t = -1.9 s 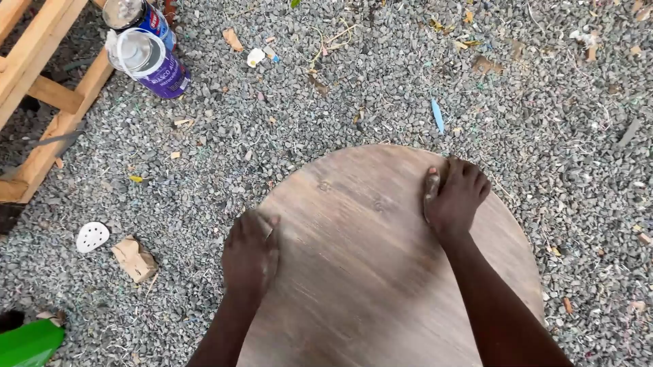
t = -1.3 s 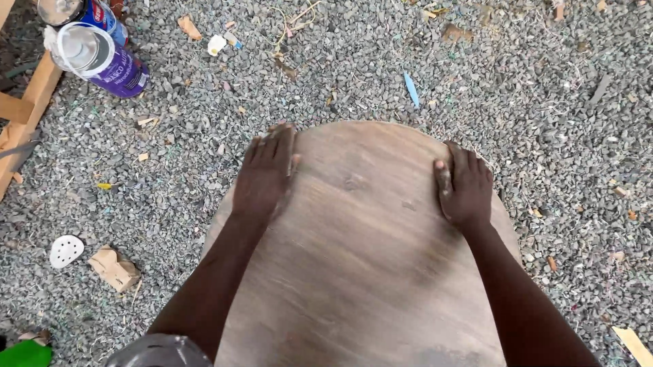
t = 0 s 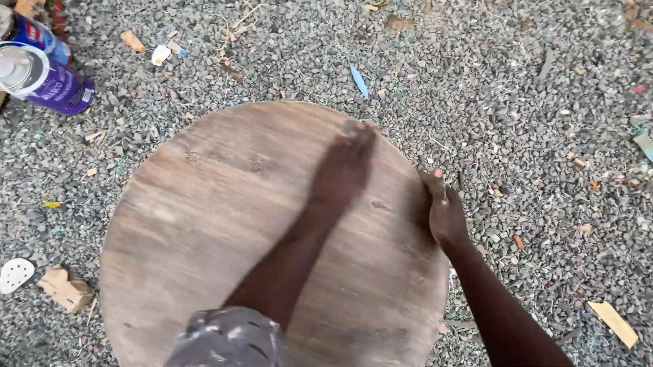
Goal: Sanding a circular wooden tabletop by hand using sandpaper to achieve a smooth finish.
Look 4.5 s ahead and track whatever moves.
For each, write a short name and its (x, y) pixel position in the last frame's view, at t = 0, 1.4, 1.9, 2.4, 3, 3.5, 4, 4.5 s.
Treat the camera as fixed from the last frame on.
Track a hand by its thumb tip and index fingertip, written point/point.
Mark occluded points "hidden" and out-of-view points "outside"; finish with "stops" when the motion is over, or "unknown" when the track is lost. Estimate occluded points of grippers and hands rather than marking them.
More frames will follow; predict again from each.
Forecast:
small folded piece of sandpaper: (355, 131) (299, 167) (310, 186) (386, 265) (336, 291) (359, 361) outside outside
left hand: (368, 161)/(374, 135) (319, 195)/(310, 165) (323, 216)/(330, 184) (392, 301)/(403, 268) (359, 336)/(361, 298) outside outside outside
right hand: (436, 173)/(420, 174) (438, 221)/(423, 220) (436, 243)/(441, 232) (454, 277)/(439, 266) (454, 357)/(434, 321) outside/(388, 343) outside outside/(394, 353)

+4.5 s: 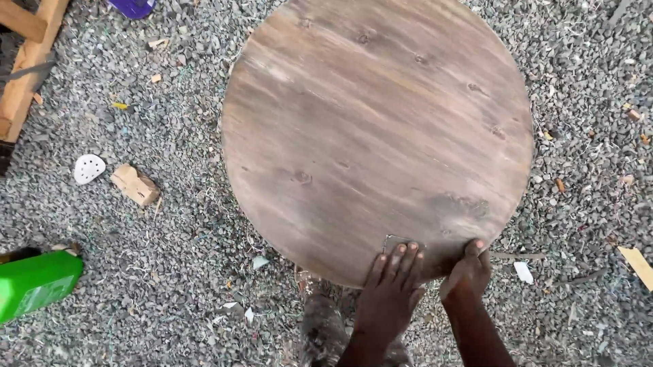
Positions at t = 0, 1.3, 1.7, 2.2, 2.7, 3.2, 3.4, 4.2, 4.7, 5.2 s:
small folded piece of sandpaper: (398, 248) (396, 141) (375, 60) (418, 48) (492, 94) (523, 104) (542, 111) (512, 96) (542, 119) (515, 108)
left hand: (425, 290)/(421, 253) (392, 181)/(417, 143) (385, 97)/(397, 52) (399, 92)/(439, 53) (466, 119)/(496, 106) (496, 120)/(526, 118) (513, 125)/(545, 127) (481, 105)/(520, 104) (514, 134)/(546, 137) (479, 118)/(514, 123)
right hand: (477, 241)/(472, 233) (511, 201)/(526, 203) (516, 200)/(530, 203) (505, 202)/(536, 198) (525, 143)/(528, 141) (553, 146)/(542, 143) (553, 143)/(544, 138) (541, 156)/(538, 146) (542, 146)/(536, 142) (555, 151)/(545, 144)

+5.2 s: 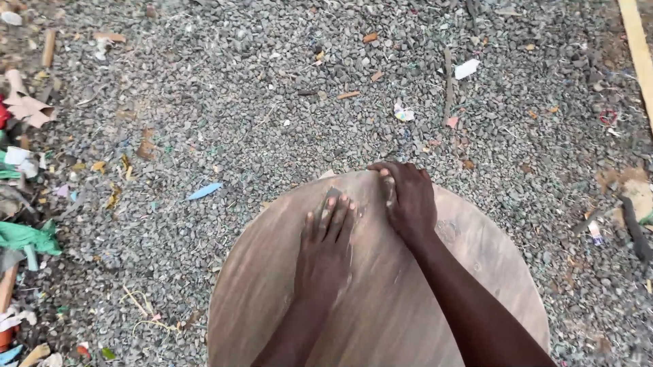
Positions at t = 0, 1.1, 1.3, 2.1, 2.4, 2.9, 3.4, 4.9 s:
small folded piece of sandpaper: (335, 204) (325, 185) (295, 227) (282, 224) (313, 191) (329, 174) (378, 220) (403, 263)
left hand: (348, 240)/(353, 206) (341, 218)/(344, 187) (310, 255)/(310, 227) (299, 257)/(297, 224) (323, 224)/(328, 193) (341, 206)/(344, 179) (391, 235)/(383, 198) (414, 300)/(420, 270)
right hand: (386, 172)/(371, 167) (376, 171)/(376, 175) (375, 171)/(377, 173) (379, 170)/(376, 176) (366, 180)/(365, 174) (365, 172)/(363, 171) (394, 200)/(385, 171) (486, 209)/(464, 200)

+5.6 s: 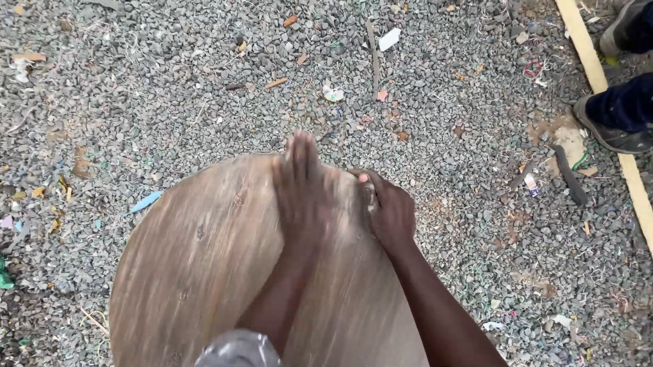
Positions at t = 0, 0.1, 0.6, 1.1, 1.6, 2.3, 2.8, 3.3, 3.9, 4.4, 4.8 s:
small folded piece of sandpaper: (301, 151) (285, 259) (298, 273) (325, 261) (320, 206) (315, 365) outside (434, 357) (421, 237) (426, 242) (435, 311)
left hand: (334, 172)/(309, 138) (316, 287)/(294, 249) (328, 296)/(307, 261) (354, 286)/(335, 250) (355, 234)/(332, 196) outside/(376, 330) outside outside/(469, 334) (423, 277)/(421, 265) (431, 271)/(418, 272) (425, 327)/(418, 314)
right hand: (364, 181)/(358, 171) (363, 180)/(362, 172) (378, 203)/(361, 188) (404, 229)/(390, 219) (399, 221)/(393, 210) (434, 310)/(427, 292) (445, 313)/(435, 287) outside outside outside outside

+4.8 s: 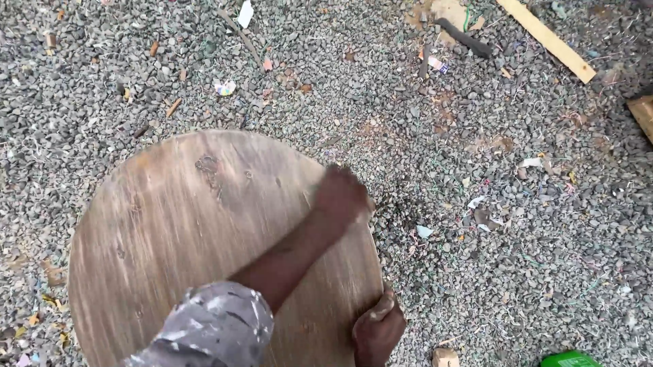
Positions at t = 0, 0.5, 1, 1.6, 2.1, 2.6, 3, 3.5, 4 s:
small folded piece of sandpaper: (357, 199) (281, 144) (302, 144) (375, 235) (315, 152) (352, 214) (388, 280) (366, 320) (353, 361)
left hand: (355, 216)/(346, 210) (298, 143)/(293, 139) (329, 173)/(337, 149) (374, 260)/(391, 228) (332, 191)/(339, 156) (357, 237)/(363, 199) (407, 297)/(406, 261) (333, 313)/(325, 282) (283, 304)/(265, 281)
right hand: (392, 298)/(383, 282) (394, 297)/(383, 281) (392, 299)/(380, 282) (394, 299)/(382, 283) (392, 295)/(376, 279) (388, 289)/(377, 280) (399, 308)/(394, 292) (357, 339)/(376, 301) outside/(355, 348)

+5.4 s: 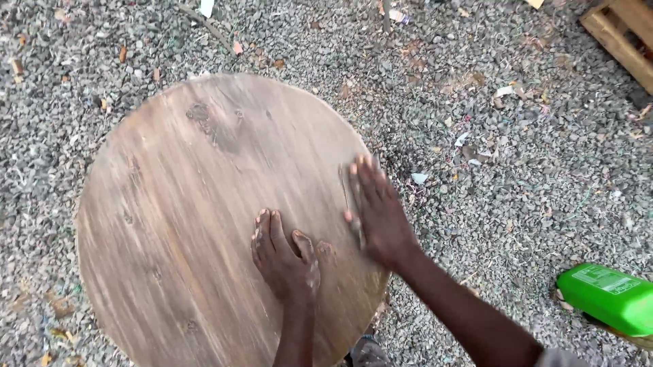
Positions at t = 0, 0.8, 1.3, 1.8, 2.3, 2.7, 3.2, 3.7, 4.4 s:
small folded piece of sandpaper: (353, 194) (320, 125) (304, 252) (320, 291) (325, 238) (276, 135) (276, 122) (240, 108) (260, 219)
left hand: (294, 229)/(277, 209) (294, 224)/(277, 206) (350, 282)/(335, 251) (358, 298)/(344, 272) (333, 239)/(329, 213) (305, 172)/(304, 139) (306, 163)/(304, 124) (270, 144)/(260, 105) (284, 227)/(272, 196)
right hand: (345, 206)/(354, 162) (319, 152)/(323, 109) (354, 262)/(335, 236) (328, 186)/(322, 149) (346, 171)/(333, 143) (355, 166)/(341, 135) (357, 161)/(351, 128) (323, 153)/(319, 119) (278, 131)/(279, 85)

